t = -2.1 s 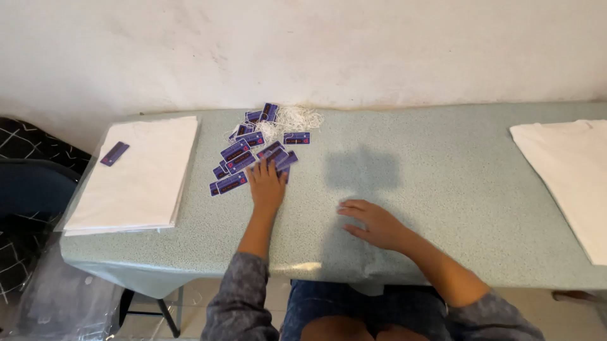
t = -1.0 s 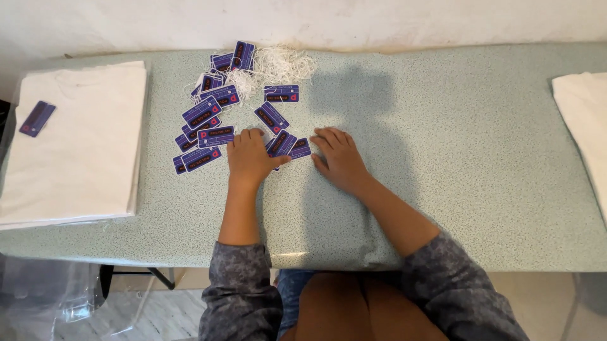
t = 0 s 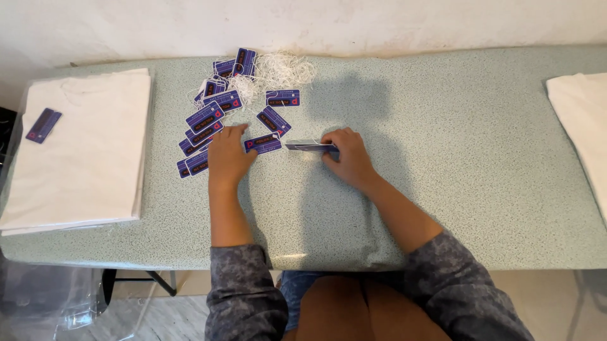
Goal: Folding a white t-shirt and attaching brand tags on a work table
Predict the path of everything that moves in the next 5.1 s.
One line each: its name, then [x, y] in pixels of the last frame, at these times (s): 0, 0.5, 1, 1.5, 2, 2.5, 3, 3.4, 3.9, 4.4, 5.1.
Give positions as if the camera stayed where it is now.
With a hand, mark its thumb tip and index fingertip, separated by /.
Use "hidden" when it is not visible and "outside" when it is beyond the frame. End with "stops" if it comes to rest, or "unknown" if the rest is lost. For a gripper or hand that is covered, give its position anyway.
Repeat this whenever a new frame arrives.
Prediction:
small stack of purple tags: [311, 147] [310, 154] [312, 148] [308, 151] [315, 147] [319, 141] [322, 138] [323, 138] [323, 142] [328, 144] [341, 136]
purple brand tag: [263, 144] [264, 143] [310, 152] [314, 152] hidden hidden hidden hidden hidden hidden hidden
purple brand tag: [274, 120] [274, 120] [274, 120] [280, 129] [313, 133] [315, 137] hidden hidden hidden hidden hidden
purple brand tag: [283, 98] [283, 98] [283, 98] [283, 98] [283, 98] [283, 98] [283, 98] [283, 98] [286, 104] [307, 130] [306, 141]
left hand: [252, 151]/[246, 129] [260, 157]/[249, 139] [301, 140]/[304, 131] [282, 141]/[267, 116] [303, 147]/[297, 141] [310, 151]/[320, 135] [316, 147]/[311, 110] [320, 150]/[320, 115] [298, 125]/[290, 104] [297, 128]/[297, 112] [303, 147]/[297, 124]
right hand: [325, 154]/[322, 144] [320, 156]/[315, 151] [321, 154]/[315, 140] [319, 157]/[317, 145] [328, 146]/[329, 143] [335, 143]/[329, 129] [333, 143]/[329, 128] [333, 144]/[324, 136] [333, 146]/[323, 140] [332, 148]/[329, 124] [344, 136]/[341, 128]

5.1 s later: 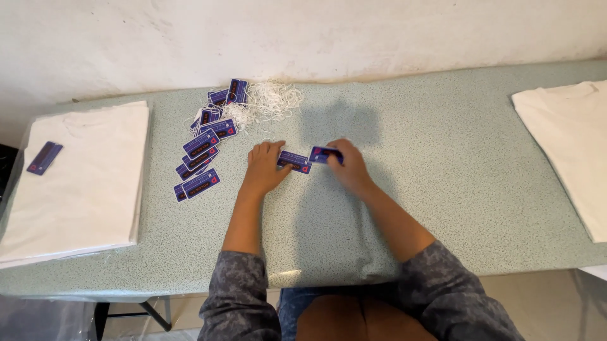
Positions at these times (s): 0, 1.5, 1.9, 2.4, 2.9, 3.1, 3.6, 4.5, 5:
small stack of purple tags: [326, 155] [317, 156] [315, 153] [314, 153] [313, 153] [313, 154] [313, 154] [229, 142] [229, 142]
purple brand tag: [201, 183] [201, 183] [204, 184] [208, 165] [211, 161] [212, 165] [217, 132] hidden hidden
left hand: [291, 168]/[284, 147] [312, 165]/[311, 138] [209, 174]/[189, 154] [209, 174]/[199, 178] [213, 174]/[190, 163] [215, 178]/[193, 169] [214, 145]/[195, 123] [204, 143]/[192, 135] [241, 162]/[224, 146]
right hand: [329, 155]/[326, 148] [326, 160]/[320, 151] [324, 154]/[319, 151] [323, 154]/[318, 151] [323, 154]/[319, 151] [323, 155]/[319, 152] [323, 154]/[318, 151] [280, 172]/[268, 158] [404, 283]/[402, 262]

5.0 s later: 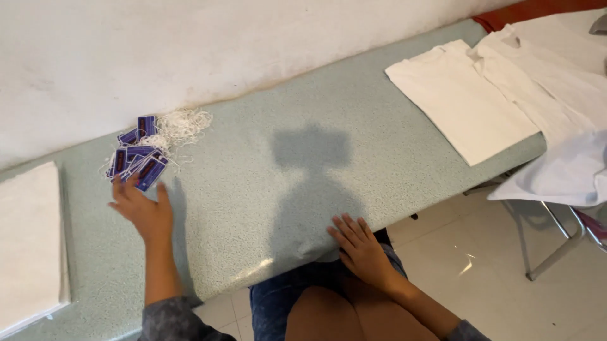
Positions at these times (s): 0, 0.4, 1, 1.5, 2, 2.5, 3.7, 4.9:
white t-shirt: [462, 99] [462, 99] [432, 134] [353, 175] [350, 179] [350, 179] [350, 150] [299, 200]
left hand: [159, 186]/[136, 176] [303, 333]/[307, 309] [374, 240]/[379, 221] [351, 192]/[336, 173] [351, 195]/[336, 173] [348, 196]/[336, 174] [346, 161]/[319, 141] [264, 282]/[249, 297]
right hand: [340, 248]/[329, 229] [344, 204]/[343, 202] [392, 170]/[389, 152] [363, 189]/[361, 168] [336, 154]/[336, 134] [366, 121]/[369, 106] [286, 190]/[285, 175] [412, 153]/[411, 152]

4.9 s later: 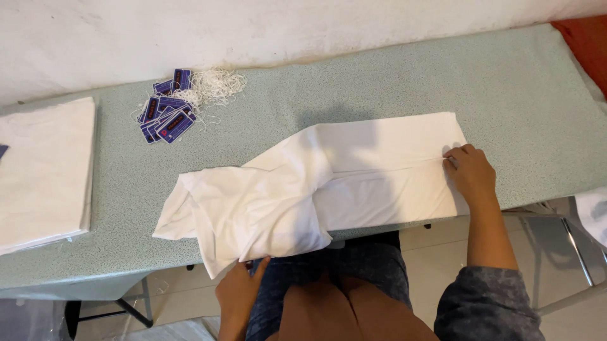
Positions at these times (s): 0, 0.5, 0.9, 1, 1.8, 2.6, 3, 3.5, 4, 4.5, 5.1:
white t-shirt: [318, 185] [333, 178] [323, 157] [323, 157] [321, 173] [326, 161] [323, 163] [323, 163] [336, 160] [325, 162] [317, 164]
left hand: [267, 257]/[250, 267] [175, 187]/[196, 200] [218, 134]/[203, 110] [229, 182]/[223, 158] [188, 330]/[188, 309] [172, 170]/[175, 170] [228, 224]/[202, 210] [206, 249]/[172, 233] [211, 158]/[207, 145] [192, 160]/[192, 155] [210, 221]/[215, 208]
right hand: [448, 161]/[447, 159] [481, 111]/[481, 107] [425, 117]/[432, 93] [430, 145]/[427, 123] [491, 215]/[494, 205] [461, 157]/[459, 150] [420, 173]/[442, 160] [432, 173]/[464, 156] [243, 171]/[241, 160] [265, 163]/[260, 150] [259, 219]/[246, 202]

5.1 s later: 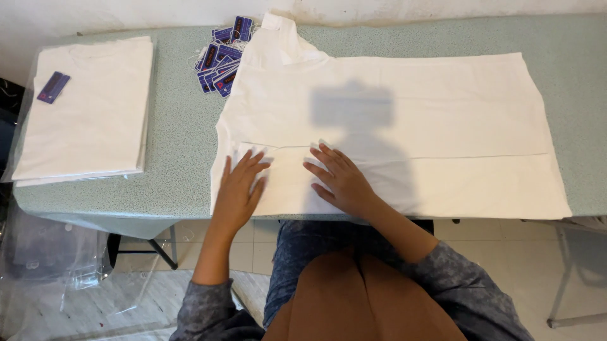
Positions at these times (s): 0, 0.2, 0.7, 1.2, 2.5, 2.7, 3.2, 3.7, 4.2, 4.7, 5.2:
white t-shirt: [384, 135] [384, 135] [379, 137] [382, 136] [392, 141] [398, 139] [396, 139] [389, 140] [392, 136] [402, 135] [402, 135]
left hand: [266, 177]/[271, 165] [287, 181]/[258, 146] [226, 206]/[215, 205] [217, 199]/[214, 207] [213, 213]/[211, 217] [223, 190]/[223, 182] [262, 166]/[259, 166] [257, 161]/[253, 159] [309, 187]/[296, 160] [347, 203]/[337, 172] [321, 179]/[301, 150]
right hand: [312, 183]/[303, 164] [333, 192]/[334, 163] [542, 209]/[557, 202] [546, 193]/[564, 186] [570, 204]/[572, 203] [558, 194]/[554, 176] [540, 191]/[540, 185] [528, 179]/[533, 172] [560, 158]/[562, 153] [499, 169]/[528, 161] [505, 164]/[539, 150]

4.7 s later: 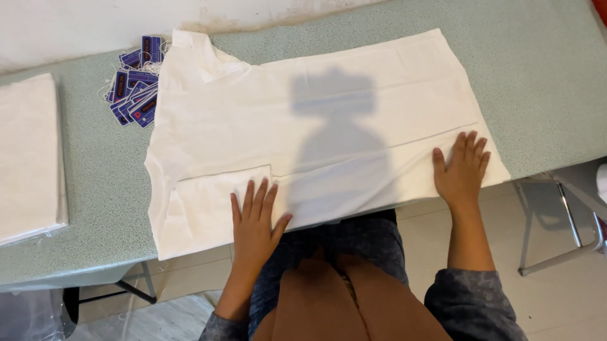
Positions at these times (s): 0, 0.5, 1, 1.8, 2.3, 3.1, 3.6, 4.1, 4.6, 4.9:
white t-shirt: [318, 140] [318, 140] [323, 142] [330, 142] [322, 143] [332, 170] [327, 173] [328, 173] [317, 175] [311, 174]
left hand: [293, 214]/[276, 184] [263, 193]/[236, 167] [255, 180]/[230, 151] [188, 67]/[185, 40] [159, 12]/[159, 15] [154, 173]/[165, 181] [158, 190]/[170, 193] [179, 199]/[184, 201] [189, 225]/[182, 232] [187, 212]/[191, 211]
right hand: [436, 150]/[462, 136] [438, 145]/[468, 125] [456, 138]/[483, 125] [429, 69]/[423, 50] [434, 61]/[439, 51] [479, 103]/[453, 99] [481, 115]/[456, 107] [254, 212]/[259, 187] [260, 173]/[246, 171] [265, 191]/[258, 184]

